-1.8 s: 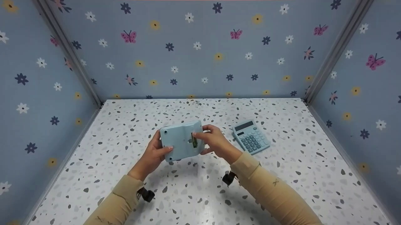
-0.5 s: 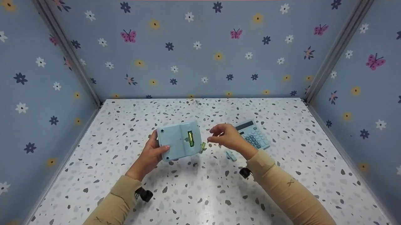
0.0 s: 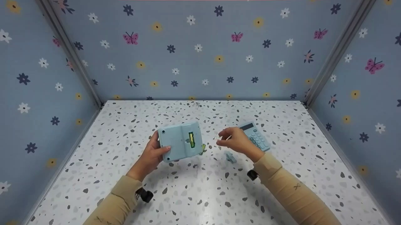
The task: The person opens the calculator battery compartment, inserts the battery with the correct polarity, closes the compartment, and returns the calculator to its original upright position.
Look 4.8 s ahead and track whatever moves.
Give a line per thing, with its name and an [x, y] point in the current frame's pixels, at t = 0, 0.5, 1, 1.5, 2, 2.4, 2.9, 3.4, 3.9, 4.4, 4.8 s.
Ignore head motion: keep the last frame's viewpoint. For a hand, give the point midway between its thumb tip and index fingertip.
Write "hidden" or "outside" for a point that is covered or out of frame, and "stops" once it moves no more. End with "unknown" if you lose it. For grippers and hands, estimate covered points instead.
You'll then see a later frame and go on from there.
small light blue battery cover: [231, 157] [231, 157] [231, 157] [231, 157] [231, 157] [231, 157] [228, 155] [226, 156] [225, 156] [225, 154] [223, 148]
right hand: [213, 136] [218, 139] [222, 143] [226, 150] [227, 156] [225, 156] [224, 156] [222, 156] [222, 157] [220, 154] [218, 149]

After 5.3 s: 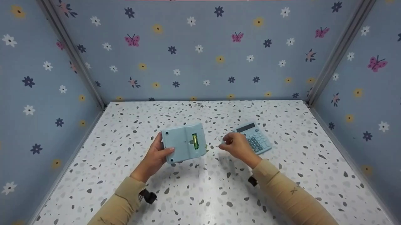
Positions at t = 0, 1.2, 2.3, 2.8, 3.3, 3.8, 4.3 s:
small light blue battery cover: [222, 142] [218, 136] [210, 138] [204, 139] [201, 139] stops
right hand: [216, 141] [212, 137] [203, 138] [198, 139] stops

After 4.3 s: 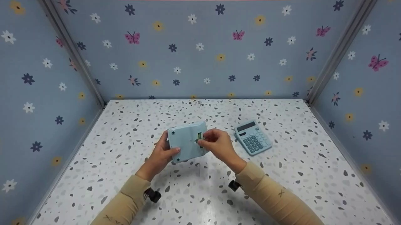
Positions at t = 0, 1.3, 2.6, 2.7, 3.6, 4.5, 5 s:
light blue calculator: [188, 142] [189, 143] [191, 143] [191, 143] [197, 146] [200, 145] [201, 142]
left hand: [174, 135] [175, 135] [179, 137] [180, 137] [189, 144] [191, 148] [186, 144]
right hand: [196, 137] [199, 134] [201, 133] [201, 133] [206, 130] [209, 133] [211, 130]

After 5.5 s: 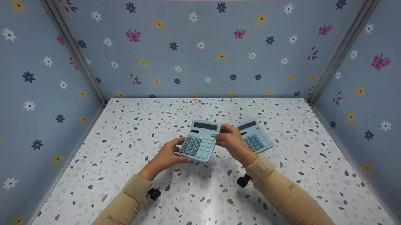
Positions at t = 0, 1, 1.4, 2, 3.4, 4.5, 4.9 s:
light blue calculator: [200, 141] [189, 131] [187, 126] [182, 122] [178, 135] stops
left hand: [185, 145] [175, 136] [172, 131] [169, 128] [165, 139] [164, 139] [163, 128]
right hand: [210, 129] [201, 123] [197, 122] [192, 120] [188, 133] [186, 135] [187, 129]

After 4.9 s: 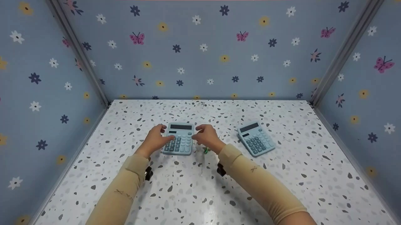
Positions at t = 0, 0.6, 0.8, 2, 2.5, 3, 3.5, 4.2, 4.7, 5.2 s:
left hand: [166, 129] [171, 127] [173, 127] [187, 130] [195, 131] [204, 132] [210, 133] [223, 133] [230, 135] [236, 135]
right hand: [190, 130] [200, 126] [204, 126] [223, 127] [233, 129] [241, 129] [248, 129] [258, 128] [263, 128] [266, 128]

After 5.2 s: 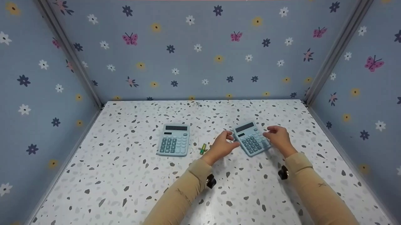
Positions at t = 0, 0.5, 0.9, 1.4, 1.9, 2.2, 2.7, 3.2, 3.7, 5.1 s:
light blue calculator: [252, 139] [252, 139] [252, 139] [252, 140] [251, 142] [251, 141] [249, 136] [248, 134] [245, 134] [234, 145]
left hand: [232, 135] [237, 138] [241, 139] [238, 141] [236, 142] [233, 139] [231, 134] [230, 132] [226, 132] [215, 135]
right hand: [261, 128] [259, 129] [258, 129] [259, 130] [259, 134] [258, 134] [256, 130] [256, 128] [254, 131] [247, 131]

